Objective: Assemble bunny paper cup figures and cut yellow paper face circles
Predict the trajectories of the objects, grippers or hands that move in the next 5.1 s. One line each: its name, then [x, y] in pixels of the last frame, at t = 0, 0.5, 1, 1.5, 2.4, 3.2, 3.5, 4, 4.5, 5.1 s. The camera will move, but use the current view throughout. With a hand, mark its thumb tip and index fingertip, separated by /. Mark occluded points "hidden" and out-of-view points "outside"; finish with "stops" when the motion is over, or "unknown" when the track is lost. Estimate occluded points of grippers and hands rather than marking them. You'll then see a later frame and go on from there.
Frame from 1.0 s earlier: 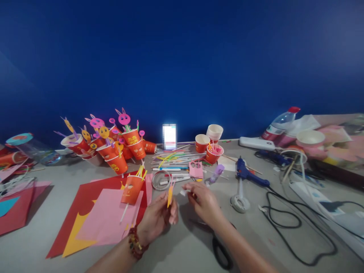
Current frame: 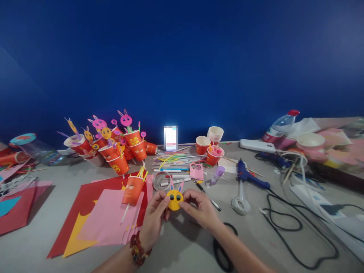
yellow paper bunny face: [175, 199] [176, 197] [176, 196] [182, 189] [183, 190] [183, 219] [180, 214] [191, 186] [189, 184] [183, 190]
red paper cup with yellow straws: [133, 191] [133, 191] [133, 191] [133, 191] [132, 193] [172, 221] [171, 224] [181, 236] [180, 241] [180, 241]
left hand: [169, 195]/[168, 200] [169, 194]/[169, 197] [171, 196]/[171, 196] [171, 198]/[171, 211] [137, 187]/[123, 170] [173, 214]/[165, 183] [170, 195]/[174, 189] [186, 200]/[185, 190] [185, 200]/[185, 196] [183, 200]/[184, 195]
right hand: [180, 201]/[184, 206] [181, 198]/[184, 203] [181, 196]/[186, 199] [188, 191]/[191, 197] [191, 191]/[192, 195] [192, 219]/[194, 220] [189, 216]/[191, 216] [199, 188]/[202, 192] [195, 186]/[199, 191] [189, 190]/[194, 196]

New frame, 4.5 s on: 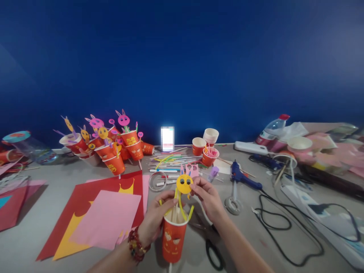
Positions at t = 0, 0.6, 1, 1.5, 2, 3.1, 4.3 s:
yellow paper bunny face: [184, 184] [178, 189] [178, 189] [178, 190] [177, 190] [181, 194] [190, 188]
red paper cup with yellow straws: [173, 239] [174, 239] [173, 241] [173, 241] [173, 241] [174, 242] [179, 231]
left hand: [179, 198]/[180, 195] [178, 199]/[179, 194] [178, 200]/[179, 193] [178, 201]/[180, 193] [178, 197]/[180, 194] [181, 201]/[182, 201] [188, 221]/[187, 201]
right hand: [190, 185]/[194, 190] [184, 189]/[189, 195] [183, 190]/[188, 196] [183, 189]/[188, 195] [183, 190]/[188, 196] [178, 198]/[178, 192] [188, 188]/[186, 185]

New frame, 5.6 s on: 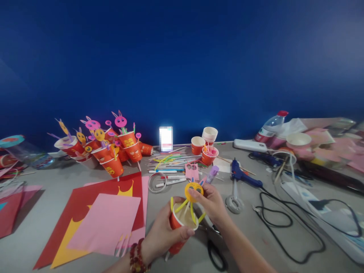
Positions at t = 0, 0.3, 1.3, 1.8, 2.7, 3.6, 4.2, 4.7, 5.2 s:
yellow paper bunny face: [193, 191] [192, 190] [192, 190] [173, 175] [142, 169] [145, 176] stops
red paper cup with yellow straws: [181, 231] [181, 231] [180, 233] [174, 219] [137, 202] [139, 206] stops
small pink paper piece: [192, 171] [192, 171] [192, 171] [192, 171] [192, 171] [189, 164] [170, 201] [173, 200] [176, 207]
left hand: [194, 231]/[187, 205] [193, 228]/[186, 203] [190, 227]/[186, 203] [170, 204]/[170, 186] [140, 185]/[135, 175] [137, 190]/[129, 175] [167, 199]/[167, 202] [171, 200]/[170, 204] [172, 204]/[173, 209]
right hand: [189, 189]/[190, 194] [186, 193]/[187, 192] [185, 195]/[187, 194] [193, 182]/[186, 191] [185, 189]/[184, 191] [191, 181]/[187, 170] [180, 207]/[176, 196] [177, 206]/[178, 216] [177, 204]/[181, 212]

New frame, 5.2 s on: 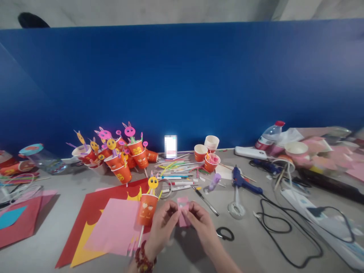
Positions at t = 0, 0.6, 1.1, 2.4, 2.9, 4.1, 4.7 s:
small pink paper piece: [183, 212] [182, 213] [185, 208] [178, 204] [176, 203] [183, 207] [181, 207]
black-handled scissors: [220, 234] [220, 234] [220, 234] [212, 236] [220, 239] [194, 228] [193, 227]
left hand: [180, 210]/[180, 213] [179, 207]/[178, 213] [182, 208]/[180, 215] [179, 204]/[182, 208] [177, 202]/[179, 207] [184, 207]/[184, 216] [182, 207]/[181, 216]
right hand: [184, 209]/[187, 216] [184, 209]/[186, 219] [186, 208]/[189, 216] [220, 251]/[220, 238] [230, 250]/[231, 252] [193, 238]/[193, 242] [192, 237]/[196, 240]

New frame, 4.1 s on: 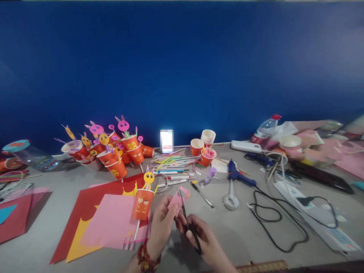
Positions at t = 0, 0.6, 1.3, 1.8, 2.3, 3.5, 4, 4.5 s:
small pink paper piece: [178, 201] [177, 201] [175, 206] [174, 203] [175, 207] [177, 204] [186, 217] [184, 202]
black-handled scissors: [188, 224] [188, 223] [190, 224] [193, 225] [193, 226] [197, 227] [197, 203] [204, 200]
left hand: [179, 201]/[179, 210] [178, 201]/[177, 210] [179, 201]/[174, 212] [177, 202]/[174, 209] [178, 206]/[174, 212] [179, 203]/[175, 210] [185, 219]/[182, 222] [185, 205]/[184, 210]
right hand: [187, 231]/[188, 234] [187, 230]/[191, 232] [189, 230]/[198, 233] [189, 233]/[201, 236] [190, 235]/[201, 236] [195, 236]/[206, 239] [187, 214]/[193, 207] [193, 206]/[194, 206]

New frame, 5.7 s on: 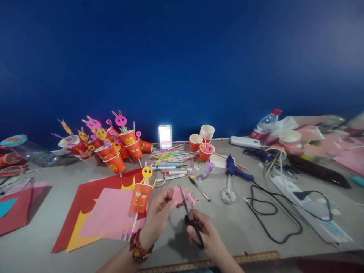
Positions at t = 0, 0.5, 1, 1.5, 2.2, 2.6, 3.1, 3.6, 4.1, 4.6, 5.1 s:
small pink paper piece: [179, 196] [177, 196] [176, 197] [174, 198] [178, 202] [178, 202] [178, 202] [176, 202] [176, 201] [176, 201] [177, 204]
black-handled scissors: [188, 216] [188, 216] [189, 218] [190, 220] [190, 218] [191, 219] [192, 219] stops
left hand: [179, 198]/[179, 203] [178, 198]/[176, 204] [175, 198]/[173, 205] [174, 194]/[168, 201] [176, 200]/[172, 205] [176, 199]/[172, 204] [177, 199]/[172, 205] [177, 197]/[173, 204] [177, 196]/[173, 202] [178, 197]/[174, 202] [178, 199]/[175, 204]
right hand: [188, 228]/[193, 229] [187, 228]/[194, 228] [186, 229]/[195, 230] [187, 233]/[196, 231] [189, 235]/[195, 228] [189, 235]/[197, 229] [191, 234]/[198, 229] [190, 234]/[200, 230] [192, 235]/[201, 231] [192, 237]/[201, 232] [194, 238]/[202, 231]

